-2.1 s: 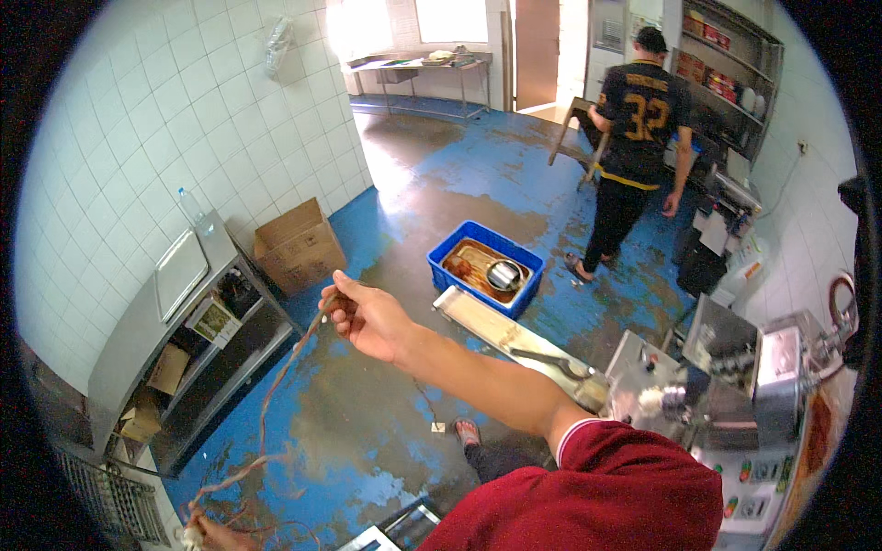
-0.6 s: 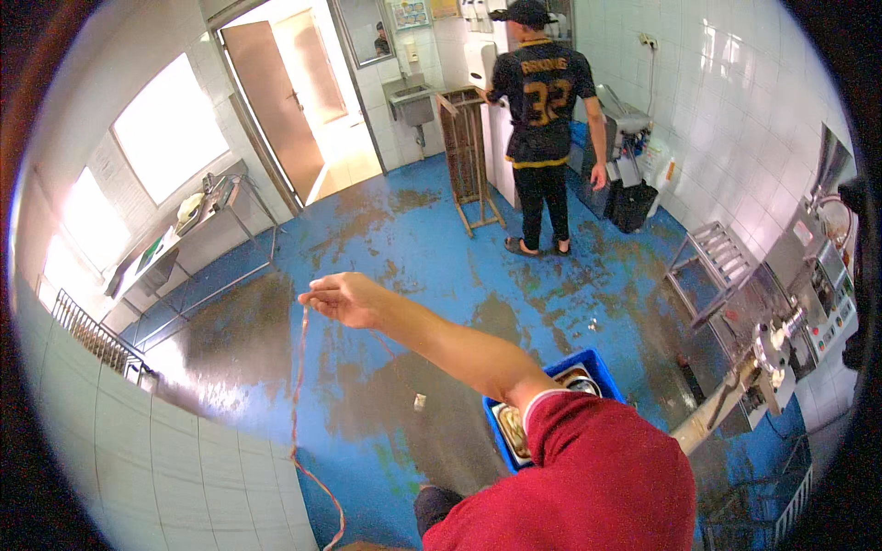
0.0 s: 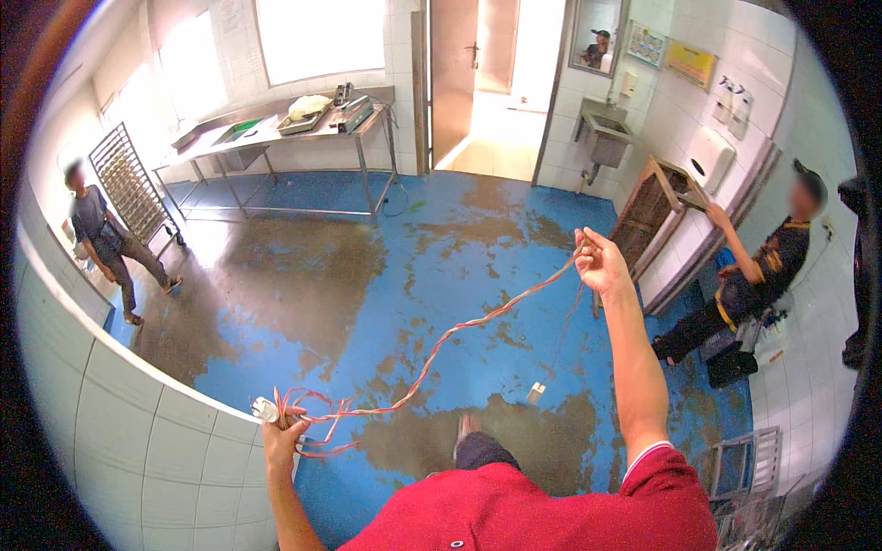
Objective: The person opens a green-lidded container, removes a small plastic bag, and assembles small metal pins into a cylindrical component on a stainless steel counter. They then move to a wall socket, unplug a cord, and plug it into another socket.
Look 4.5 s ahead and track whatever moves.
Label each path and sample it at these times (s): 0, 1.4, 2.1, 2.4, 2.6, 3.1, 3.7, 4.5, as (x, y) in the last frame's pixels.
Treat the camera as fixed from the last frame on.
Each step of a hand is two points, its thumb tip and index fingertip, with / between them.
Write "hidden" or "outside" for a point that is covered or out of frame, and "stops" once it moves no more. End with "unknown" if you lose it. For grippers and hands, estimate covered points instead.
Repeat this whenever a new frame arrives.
extension cord with white plug and power strip: (441, 342) (416, 163) (573, 207) (711, 247) (728, 264) (756, 290) (777, 254) (795, 230)
left hand: (307, 425)/(300, 415) (421, 159)/(422, 166) (558, 202)/(560, 204) (617, 220)/(619, 220) (659, 256)/(657, 257) (754, 291)/(753, 291) (780, 260)/(778, 256) (799, 234)/(798, 234)
right hand: (586, 227)/(579, 231) (490, 218)/(490, 221) (581, 202)/(587, 203) (722, 250)/(728, 256) (724, 260)/(733, 264) (756, 283)/(757, 289) (796, 286)/(794, 288) (826, 238)/(829, 239)

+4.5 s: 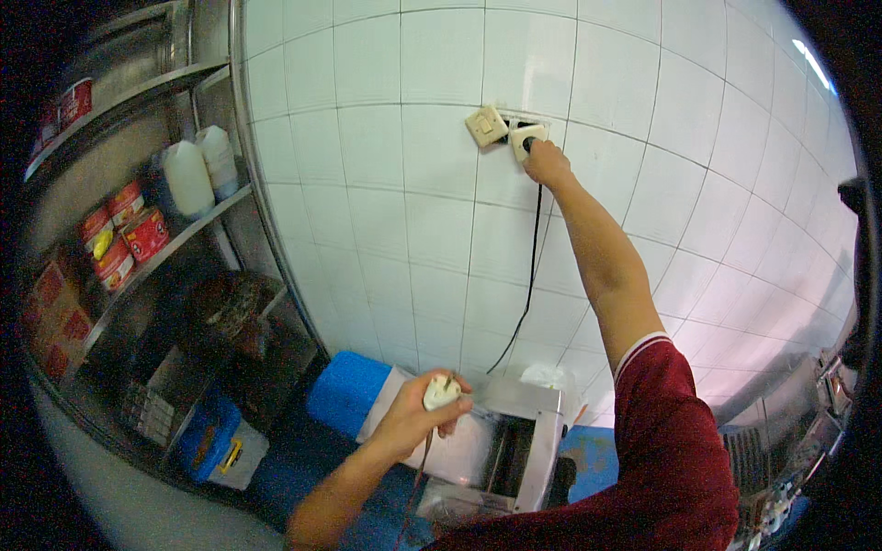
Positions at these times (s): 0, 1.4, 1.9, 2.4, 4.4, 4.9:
extension cord with white plug and power strip: (437, 399) (486, 256) (289, 360) (435, 316) (502, 263) (414, 503)
black power cord of steel machine: (535, 248) (541, 233) (438, 418) (457, 429) stops
left hand: (472, 403)/(462, 396) (511, 137)/(499, 147) (338, 204)/(354, 203) (441, 272)/(441, 253) (453, 405)/(446, 383) outside
right hand: (528, 161)/(536, 152) (527, 155)/(541, 164) (422, 479)/(417, 459) (435, 339)/(442, 318) (536, 122)/(536, 121) (504, 381)/(515, 364)

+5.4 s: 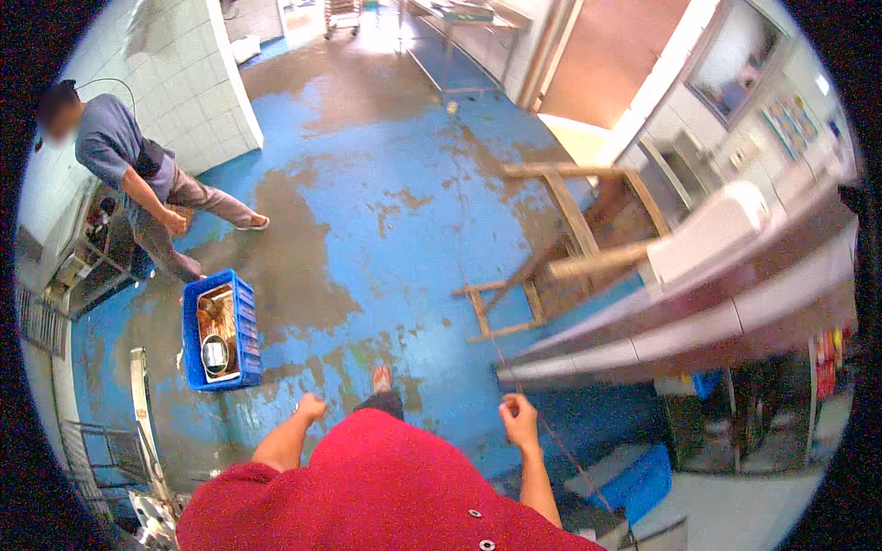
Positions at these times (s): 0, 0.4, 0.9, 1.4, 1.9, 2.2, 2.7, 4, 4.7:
extension cord with white plug and power strip: (517, 393) (457, 218) (460, 187) (455, 115) (454, 102) (454, 102) (456, 99) (467, 102) (468, 95)
black power cord of heat sealer: hidden hidden (485, 70) (485, 70) (485, 70) (485, 70) (467, 106) (471, 83) (491, 57)
left hand: (328, 409)/(322, 413) (294, 353)/(295, 353) (344, 202)/(349, 202) (355, 160)/(356, 164) (397, 58)/(395, 60) (443, 86)/(430, 85) (456, 110)/(449, 102) (463, 119)/(460, 114) (461, 118)/(458, 112)
right hand: (502, 407)/(506, 400) (459, 362)/(458, 366) (454, 220)/(454, 223) (463, 141)/(463, 143) (482, 108)/(482, 112) (472, 101)/(473, 104) (476, 96)/(478, 96) (469, 110)/(472, 111) (469, 113)/(476, 116)

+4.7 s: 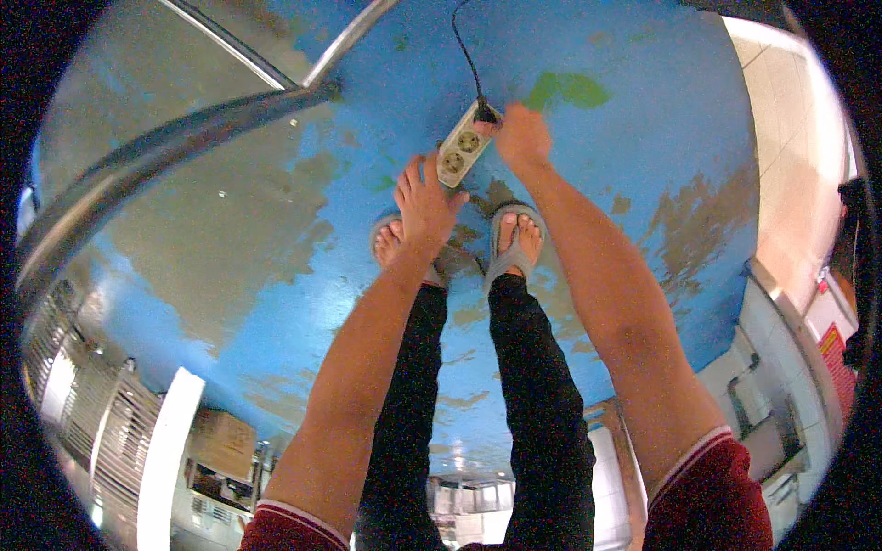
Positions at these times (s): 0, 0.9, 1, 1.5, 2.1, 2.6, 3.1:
left hand: (463, 196)/(431, 156) (380, 405)/(368, 368) (354, 415)/(350, 382) (82, 401)/(88, 402) unknown
right hand: (475, 124)/(510, 128) (566, 358)/(567, 337) (581, 349)/(582, 331) (89, 461)/(76, 398) unknown

